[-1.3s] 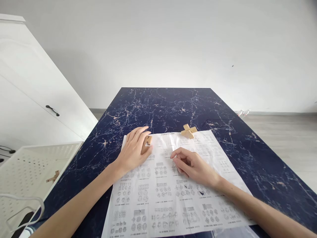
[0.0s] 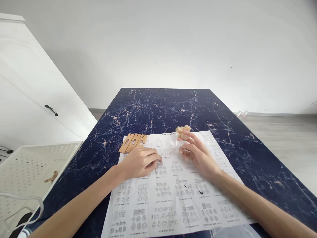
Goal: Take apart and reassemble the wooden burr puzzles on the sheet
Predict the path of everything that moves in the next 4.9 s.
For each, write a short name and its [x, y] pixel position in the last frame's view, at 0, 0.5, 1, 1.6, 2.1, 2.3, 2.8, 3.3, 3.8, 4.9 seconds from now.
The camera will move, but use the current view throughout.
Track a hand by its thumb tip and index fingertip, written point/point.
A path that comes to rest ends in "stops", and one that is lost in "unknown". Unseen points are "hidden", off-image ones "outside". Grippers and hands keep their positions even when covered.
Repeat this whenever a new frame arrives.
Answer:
small notched wooden block: [183, 132] [164, 167] [163, 166] [164, 162] [163, 164] [166, 166] [151, 143] [155, 144] stops
small notched wooden block: [187, 129] [168, 164] [168, 164] [169, 160] [169, 162] [171, 166] [166, 166] [169, 160] [167, 165] [159, 149]
small notched wooden block: [180, 130] [161, 163] [159, 162] [159, 163] [157, 162] [156, 166] [158, 164] [161, 157] [162, 164] [149, 144]
left hand: [156, 159]/[161, 163] [167, 184]/[170, 150] [167, 181]/[168, 159] [170, 188]/[169, 148] [169, 181]/[171, 153] [171, 185]/[174, 156] [158, 149]/[154, 132] [154, 149]/[160, 141] [168, 175]/[170, 153] [150, 152]/[153, 133]
right hand: [183, 143]/[181, 133] [170, 174]/[170, 176] [170, 168]/[167, 164] [172, 165]/[170, 159] [171, 166]/[168, 162] [169, 170]/[170, 170] [169, 173]/[172, 170] [170, 163]/[174, 162] [169, 169]/[176, 168] [172, 163]/[166, 147]

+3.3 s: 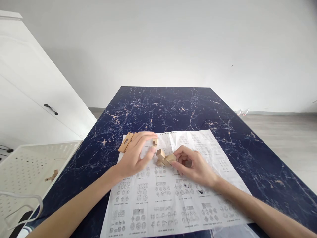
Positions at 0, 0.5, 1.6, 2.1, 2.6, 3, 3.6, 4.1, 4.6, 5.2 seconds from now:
small notched wooden block: [168, 159] [167, 164] [158, 148] stops
small notched wooden block: [160, 156] [162, 164] [149, 143] [146, 146] stops
left hand: [154, 148]/[159, 140] [168, 175]/[170, 153] [150, 151]/[153, 132] [151, 147]/[156, 141] [158, 172]/[159, 179] [160, 173]/[161, 178] stops
right hand: [170, 162]/[173, 162] [169, 168]/[176, 167] [172, 162]/[166, 146] [172, 161]/[165, 154] [174, 173]/[167, 178] [173, 170]/[167, 177] stops

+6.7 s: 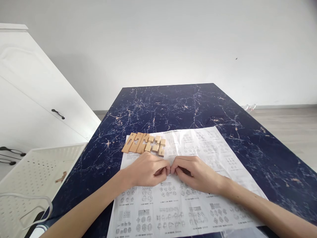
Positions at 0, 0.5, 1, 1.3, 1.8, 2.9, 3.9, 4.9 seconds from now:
flat slotted wooden slat marked 2: [129, 142] [129, 142] [129, 142] hidden hidden [138, 190] [138, 187] [152, 150]
flat notched wooden slat marked 1: [136, 142] [136, 142] [136, 142] [136, 142] hidden [150, 193] [141, 205] [141, 205]
flat notched wooden slat marked 3: [143, 143] [143, 143] [143, 143] [143, 143] [142, 146] [157, 190] [161, 192] [174, 180]
left hand: [163, 170]/[165, 175] [163, 170]/[166, 176] [161, 168]/[166, 174] [145, 134]/[147, 131] [145, 136]/[142, 126] [142, 193]/[138, 174] [139, 191]/[135, 194] [152, 150]/[157, 152]
right hand: [177, 169]/[172, 177] [177, 169]/[172, 177] [177, 169]/[172, 176] [177, 168]/[172, 177] [178, 169]/[172, 176] [174, 188]/[165, 179] [169, 195]/[160, 187] [171, 180]/[180, 185]

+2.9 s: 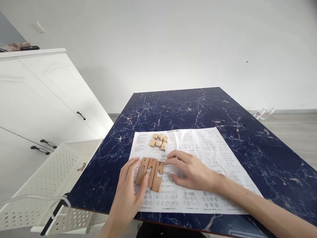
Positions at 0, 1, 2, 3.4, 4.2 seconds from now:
flat slotted wooden slat marked 2: [142, 171] [142, 169] [153, 139] [162, 136] [161, 136]
flat notched wooden slat marked 1: [150, 173] [140, 173] stops
flat notched wooden slat marked 3: [158, 176] [161, 178] [172, 168] [182, 141] [180, 144]
left hand: [145, 175]/[142, 160] [143, 174]/[140, 176] [153, 140]/[158, 143] [166, 148]/[167, 131] [165, 151]/[163, 129]
right hand: [171, 174]/[164, 166] [167, 179]/[160, 172] [168, 165]/[176, 172] [186, 140]/[180, 153] [178, 144]/[183, 162]

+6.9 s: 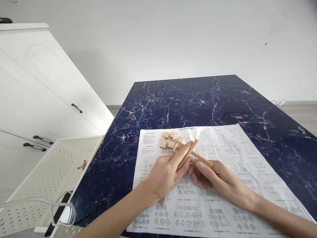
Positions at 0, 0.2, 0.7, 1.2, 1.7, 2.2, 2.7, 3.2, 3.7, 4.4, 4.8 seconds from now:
flat slotted wooden slat marked 2: [188, 153] [188, 154] [192, 150] [202, 182] [208, 177] [186, 147] [186, 151] [173, 150] [182, 150] [188, 157] [189, 160]
flat notched wooden slat marked 1: [162, 200] [162, 200] [162, 200] [162, 200] [162, 200] [162, 200] [180, 188] [182, 196] [210, 184] [203, 166] [202, 168]
flat notched wooden slat marked 3: [201, 159] [200, 159] [199, 151] [201, 176] [204, 174] [184, 148] [183, 148] [175, 146] [177, 147] [183, 150] [186, 155]
left hand: [191, 162]/[196, 141] [190, 162]/[196, 141] [195, 165]/[187, 136] [188, 160]/[204, 164] [196, 167]/[202, 171] [172, 141]/[184, 142] [174, 138]/[182, 144] [169, 135]/[172, 142] [181, 141]/[180, 153] [184, 143]/[187, 157] [189, 146]/[189, 162]
right hand: [194, 161]/[194, 184] [193, 164]/[196, 186] [199, 155]/[199, 182] [206, 168]/[235, 204] [217, 156]/[225, 195] [187, 204]/[168, 184] [186, 189]/[176, 174] [187, 192]/[186, 193] [217, 170]/[212, 179] [208, 158]/[204, 160] [204, 158]/[202, 160]

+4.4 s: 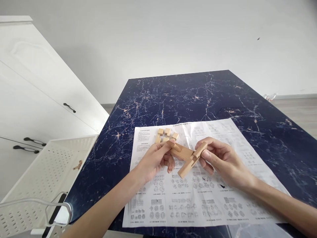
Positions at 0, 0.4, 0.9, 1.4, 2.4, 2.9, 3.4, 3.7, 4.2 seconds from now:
flat slotted wooden slat marked 2: [180, 153] [181, 155] [194, 159] [185, 150] [178, 157] [180, 168] [205, 125] [227, 126] [229, 129]
flat notched wooden slat marked 1: [193, 160] [192, 162] [196, 162] [189, 148] [188, 155] [192, 168] [206, 129] [226, 127] [226, 128]
flat notched wooden slat marked 3: [175, 146] [178, 150] [185, 151] [188, 159] [184, 165] [185, 174] [207, 125] [227, 124] [229, 129]
left hand: [176, 139]/[180, 153] [181, 142]/[182, 157] [184, 146]/[181, 167] [178, 149]/[185, 142] [201, 192]/[197, 155] [200, 212]/[197, 155] [191, 162]/[180, 131] [191, 160]/[184, 140] [169, 140]/[164, 133]
right hand: [199, 152]/[195, 154] [196, 152]/[194, 154] [201, 148]/[199, 161] [195, 144]/[192, 154] [188, 157]/[185, 171] [195, 177]/[204, 196] [208, 136]/[205, 143] [218, 123]/[216, 126] [204, 133]/[215, 149]

